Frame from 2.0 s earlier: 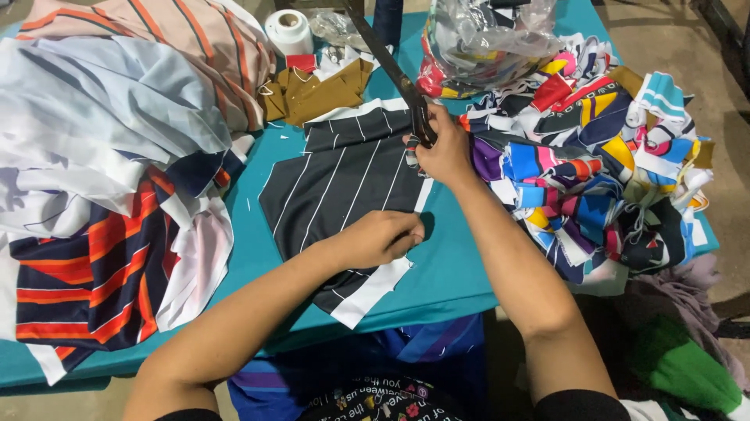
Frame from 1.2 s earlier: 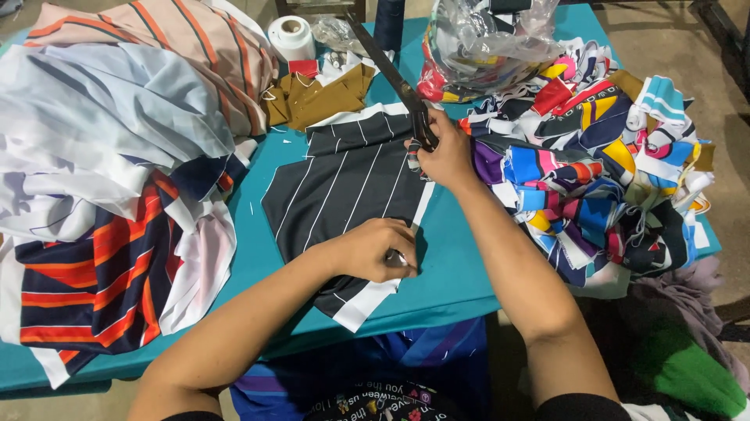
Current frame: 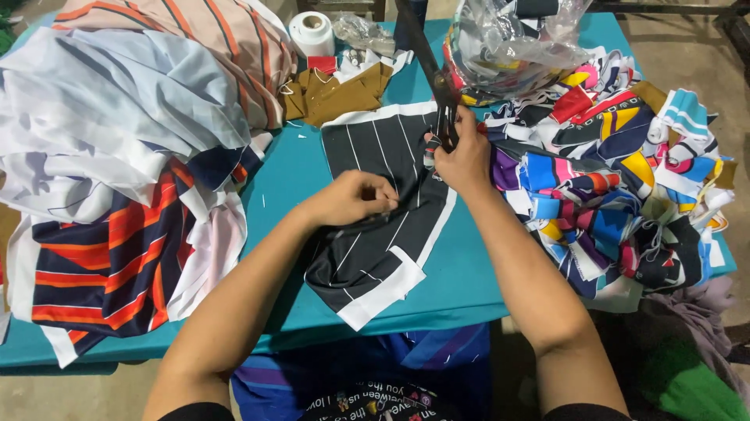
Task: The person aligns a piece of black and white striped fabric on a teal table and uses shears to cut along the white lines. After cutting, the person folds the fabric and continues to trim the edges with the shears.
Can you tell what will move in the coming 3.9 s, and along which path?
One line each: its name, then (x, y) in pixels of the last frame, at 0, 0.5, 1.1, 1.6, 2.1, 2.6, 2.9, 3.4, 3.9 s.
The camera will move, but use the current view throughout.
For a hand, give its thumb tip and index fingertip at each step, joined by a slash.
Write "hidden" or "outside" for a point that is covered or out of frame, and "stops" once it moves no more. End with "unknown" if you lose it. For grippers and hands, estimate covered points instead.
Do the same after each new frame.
black fabric with white stripes: (381, 208) (389, 208) (358, 188) (373, 178) (377, 173) (372, 171) (363, 175) (376, 178) (378, 184)
large shears with cloth-wrapped handle: (441, 85) (449, 84) (459, 82) (452, 84) (448, 91) (408, 108) (426, 99) (435, 94) (445, 85)
left hand: (391, 206)/(394, 207) (380, 139)/(377, 129) (345, 70)/(338, 20) (432, 203)/(434, 197) (363, 206)/(336, 198) (337, 190)/(335, 194) (339, 258)/(341, 248) (391, 77)/(386, 74) (382, 69)/(386, 73)
right hand: (432, 140)/(454, 111) (431, 135)/(458, 110) (442, 134)/(469, 106) (436, 137)/(464, 111) (435, 144)/(458, 113) (408, 161)/(426, 133) (415, 151)/(435, 124) (425, 142)/(453, 115) (429, 137)/(457, 112)

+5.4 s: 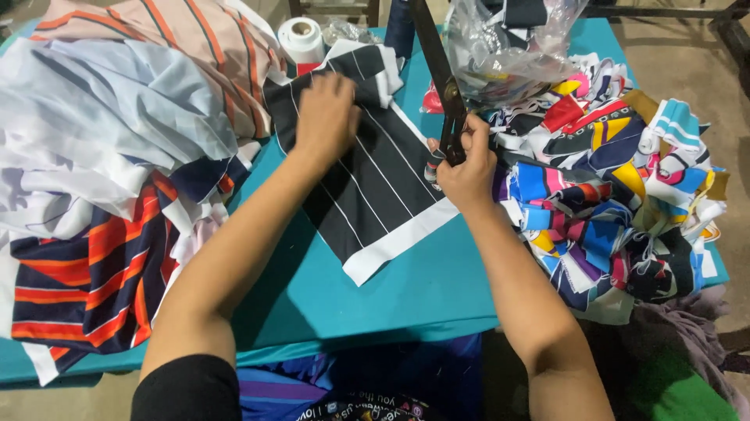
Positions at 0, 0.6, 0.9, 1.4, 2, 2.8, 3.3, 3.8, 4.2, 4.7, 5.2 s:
black fabric with white stripes: (366, 158) (369, 162) (374, 157) (370, 157) (361, 148) (356, 137) (355, 135) stops
large shears with cloth-wrapped handle: (450, 94) (441, 94) (433, 104) (430, 103) (420, 106) (432, 98) (417, 109) (399, 123) (420, 114) (434, 118) (438, 145)
left hand: (354, 111)/(349, 90) (367, 123)/(361, 130) (341, 100)/(325, 89) (352, 103)/(339, 117) (351, 186)/(341, 152) (343, 175)/(326, 131) (340, 182)/(365, 176) (329, 174)/(349, 154) (333, 183)/(359, 170) (334, 184)/(359, 172) (350, 179)/(364, 171)
right hand: (432, 139)/(460, 120) (424, 156)/(440, 126) (412, 156)/(432, 133) (409, 152)/(432, 131) (407, 159)/(432, 136) (410, 151)/(436, 130) (420, 171)/(438, 136) (409, 187)/(422, 148) (432, 173)/(445, 141) (423, 175)/(437, 147) (425, 210)/(445, 183)

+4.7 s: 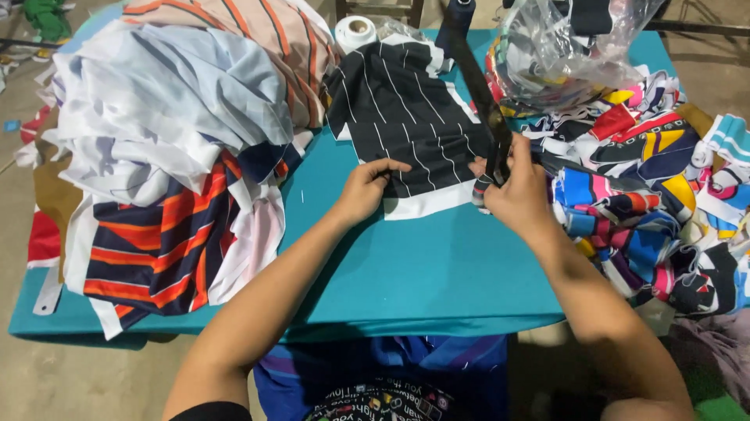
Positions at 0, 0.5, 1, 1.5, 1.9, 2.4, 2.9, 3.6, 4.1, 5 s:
black fabric with white stripes: (408, 129) (410, 125) (404, 120) (404, 118) (403, 118) (409, 117) stops
large shears with cloth-wrapped handle: (493, 117) (493, 144) (468, 127) (476, 126) (479, 124) (447, 187) (434, 223) (443, 259) (430, 235) (428, 229)
left hand: (383, 176)/(409, 165) (400, 172)/(414, 165) (406, 178)/(425, 163) (396, 158)/(415, 152) (409, 174)/(425, 171) (408, 172)/(421, 152) (408, 157)/(414, 137) (411, 158)/(412, 128) (415, 178)/(419, 128) (413, 178)/(416, 126)
right hand: (476, 172)/(493, 145) (474, 206)/(496, 181) (442, 170)/(467, 157) (450, 178)/(476, 159) (449, 174)/(478, 149) (461, 242)/(435, 207) (460, 279)/(417, 250) (485, 314)/(441, 272) (451, 296)/(428, 256) (435, 279)/(421, 251)

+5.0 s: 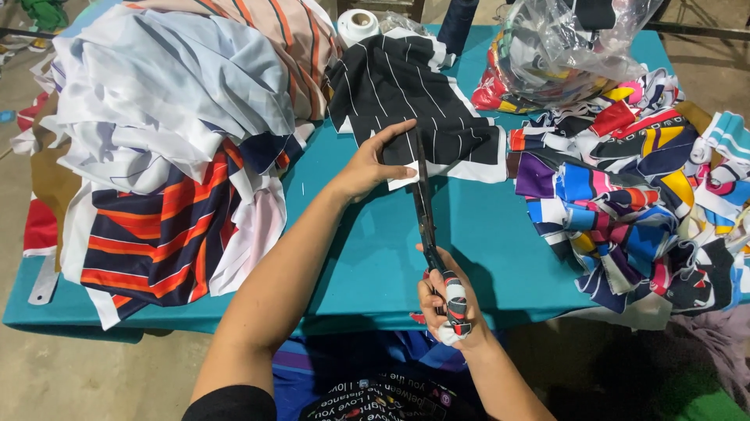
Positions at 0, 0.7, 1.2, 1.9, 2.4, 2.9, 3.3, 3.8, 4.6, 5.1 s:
left hand: (412, 175)/(416, 123) (412, 182)/(417, 125) (410, 170)/(416, 129) (409, 161)/(416, 124) (409, 172)/(415, 125) (411, 178)/(417, 123) (406, 152)/(411, 123) (413, 182)/(416, 121) (410, 160)/(410, 125) (406, 170)/(407, 115)
right hand: (434, 275)/(419, 248) (427, 282)/(418, 249) (421, 281)/(416, 251) (417, 282)/(416, 250) (418, 282)/(414, 253) (417, 280)/(414, 248) (418, 282)/(414, 252) (422, 275)/(415, 249) (416, 278)/(411, 249) (422, 272)/(415, 245)

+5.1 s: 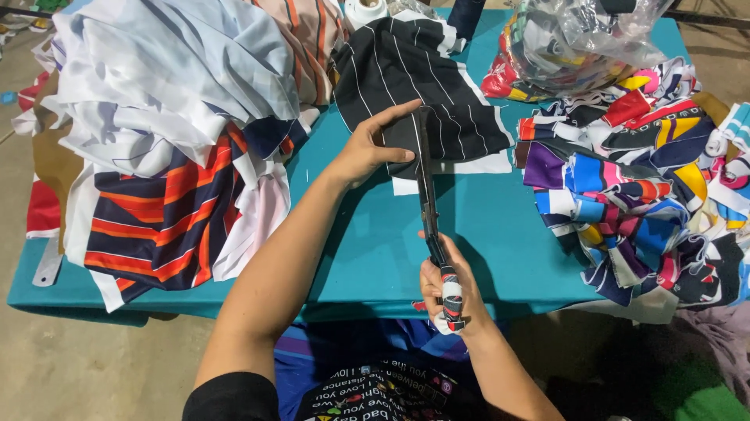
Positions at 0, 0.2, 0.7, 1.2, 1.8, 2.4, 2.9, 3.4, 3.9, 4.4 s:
left hand: (413, 158)/(416, 100) (415, 163)/(419, 103) (416, 164)/(420, 106) (415, 159)/(418, 105) (417, 161)/(419, 103) (412, 149)/(412, 99) (415, 162)/(417, 104) (400, 119)/(404, 99) (406, 147)/(406, 93) (411, 158)/(411, 97)

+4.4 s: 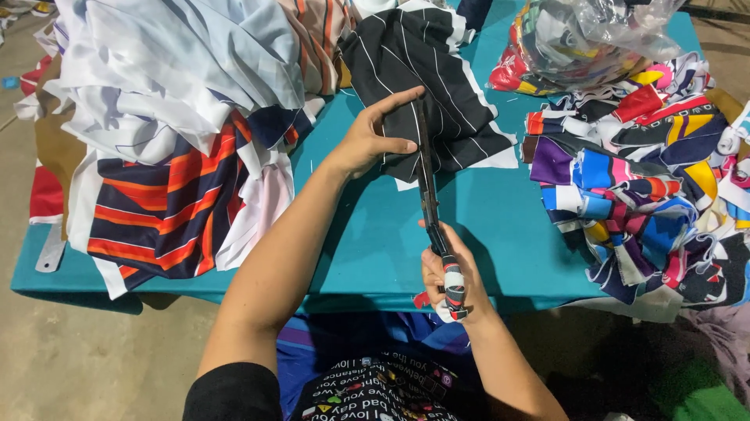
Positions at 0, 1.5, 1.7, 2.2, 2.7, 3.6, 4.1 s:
left hand: (417, 151)/(419, 88) (415, 146)/(416, 82) (413, 132)/(418, 88) (409, 143)/(414, 82) (412, 148)/(417, 84) (410, 144)/(413, 83) (413, 137)/(415, 84)

